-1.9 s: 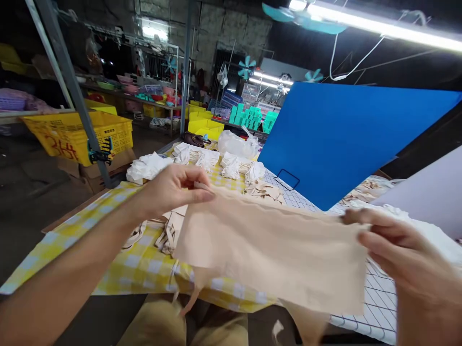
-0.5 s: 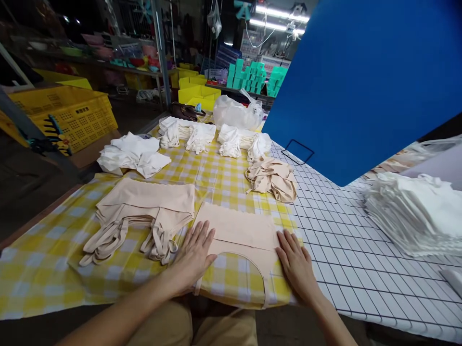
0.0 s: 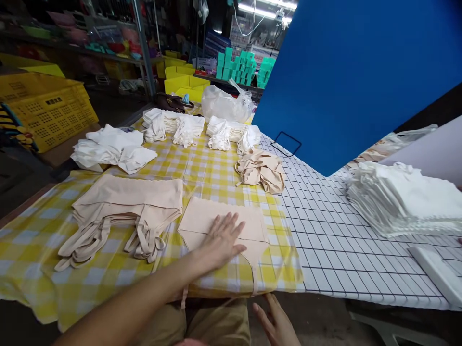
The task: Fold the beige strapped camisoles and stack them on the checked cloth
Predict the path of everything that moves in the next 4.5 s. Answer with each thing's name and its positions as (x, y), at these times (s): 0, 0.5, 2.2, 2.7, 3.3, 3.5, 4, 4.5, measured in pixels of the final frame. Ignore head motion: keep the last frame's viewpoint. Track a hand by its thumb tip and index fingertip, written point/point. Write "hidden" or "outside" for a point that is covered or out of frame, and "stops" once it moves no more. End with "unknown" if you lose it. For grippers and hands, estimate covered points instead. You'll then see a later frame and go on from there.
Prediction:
left hand: (245, 248)/(244, 224) (219, 237)/(223, 219) (267, 282)/(270, 259) (266, 279)/(270, 258) (269, 267)/(269, 278) (265, 265)/(263, 274) (240, 249)/(240, 255) (240, 233)/(241, 236)
right hand: (254, 303)/(252, 292) (254, 260)/(245, 261) outside/(301, 345) (308, 282)/(300, 288) (274, 269)/(265, 252) (269, 269)/(264, 250) (253, 251)/(248, 256) (252, 233)/(251, 243)

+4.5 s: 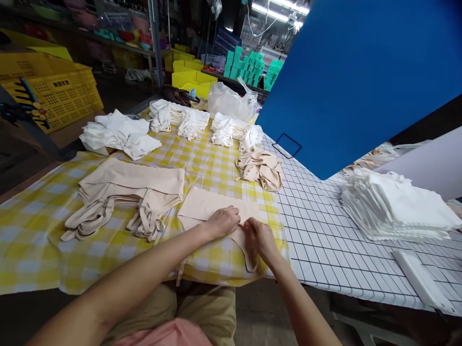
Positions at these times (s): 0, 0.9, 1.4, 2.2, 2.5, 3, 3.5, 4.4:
beige strapped camisole: (220, 213) (221, 215) (221, 215) (220, 218) (218, 220) (210, 222) (209, 217) (217, 218)
left hand: (236, 222)/(236, 226) (238, 220)/(235, 224) (236, 223)/(236, 226) (190, 228)/(204, 215) (187, 249)/(198, 233) (186, 250)/(200, 236) (186, 254)/(200, 238) (201, 224)/(201, 231)
right hand: (247, 224)/(246, 232) (249, 221)/(244, 226) (243, 224)/(247, 235) (206, 296)/(202, 289) (166, 281)/(161, 298) (202, 300)/(191, 273) (232, 213)/(226, 222) (206, 230)/(204, 223)

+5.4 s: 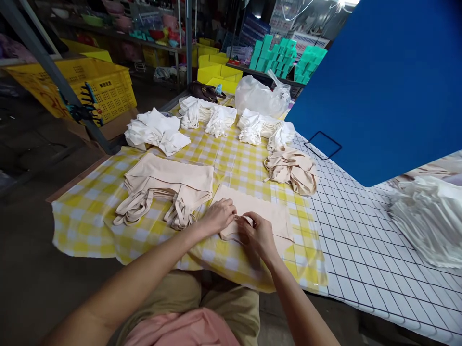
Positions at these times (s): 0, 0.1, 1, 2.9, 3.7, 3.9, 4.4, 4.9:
beige strapped camisole: (253, 216) (253, 216) (252, 217) (253, 232) (254, 235) (257, 246) (131, 221) (173, 180)
left hand: (234, 215)/(235, 217) (234, 214)/(234, 216) (230, 214)/(234, 218) (209, 224)/(215, 230) (205, 230)/(216, 233) (199, 212)/(204, 214) (42, 184)/(56, 184) (147, 156)/(147, 162)
right hand: (242, 217)/(240, 220) (242, 217)/(240, 218) (239, 220)/(241, 214) (298, 254)/(289, 251) (302, 264)/(291, 258) (320, 252)/(308, 248) (216, 210)/(223, 232) (211, 171)/(211, 178)

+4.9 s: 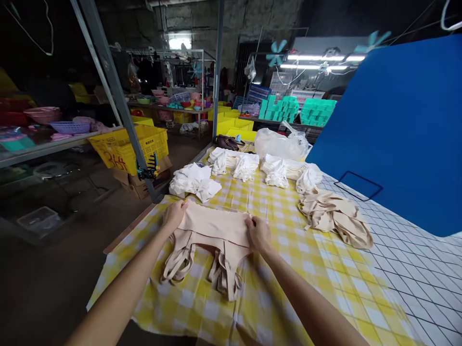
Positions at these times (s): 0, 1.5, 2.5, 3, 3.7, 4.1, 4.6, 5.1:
beige strapped camisole: hidden (293, 273) (329, 300) (327, 301) (321, 304) (326, 313) (391, 315) outside
left hand: (188, 204)/(187, 209) (279, 268)/(273, 246) (297, 243)/(299, 241) (310, 262)/(307, 268) (270, 244)/(270, 245) (317, 274)/(327, 263) (432, 287)/(385, 278) outside/(425, 321)
right hand: (248, 219)/(249, 227) (303, 315)/(306, 331) (390, 312)/(386, 305) (369, 330)/(372, 339) (367, 292)/(370, 300) (366, 302)/(370, 308) (440, 285)/(415, 276) unknown

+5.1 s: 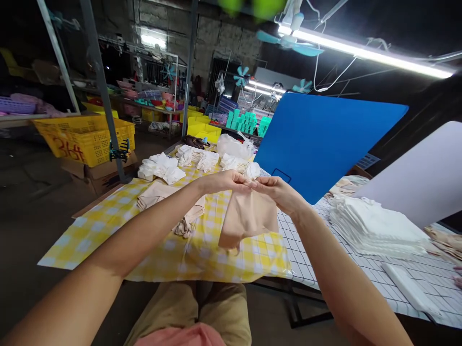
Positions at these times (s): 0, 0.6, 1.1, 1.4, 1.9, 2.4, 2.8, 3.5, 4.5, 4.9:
beige strapped camisole: (249, 213) (237, 209) (241, 206) (249, 206) (234, 228) (237, 227) (250, 217) (237, 226) stops
left hand: (251, 189)/(247, 192) (205, 172)/(197, 174) (210, 177)/(203, 177) (212, 180)/(207, 180) (212, 211)/(217, 212) (214, 213)/(213, 207) (222, 196)/(215, 197) (215, 205)/(216, 201) (229, 234)/(229, 221) (263, 249)/(261, 234)

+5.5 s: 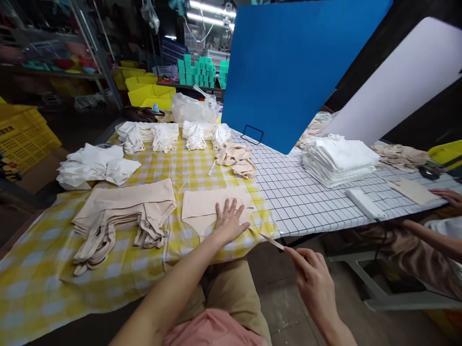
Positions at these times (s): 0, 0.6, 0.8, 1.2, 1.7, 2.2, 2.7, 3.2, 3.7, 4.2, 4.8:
left hand: (249, 224)/(243, 206) (243, 225)/(249, 207) (255, 233)/(262, 214) (258, 216)/(259, 225) (264, 216)/(263, 215) (262, 217)/(261, 222) (258, 218)/(257, 227) (259, 210)/(258, 218) (252, 216)/(257, 218) (248, 234)/(251, 221) (250, 231)/(252, 226)
right hand: (295, 260)/(281, 249) (278, 228)/(269, 226) (272, 216)/(263, 215) (263, 203)/(258, 205) (267, 206)/(263, 206) (262, 215)/(263, 219) (255, 207)/(254, 214) (260, 210)/(260, 215) (268, 213)/(262, 221) (291, 201)/(281, 203) (297, 199)/(295, 206)

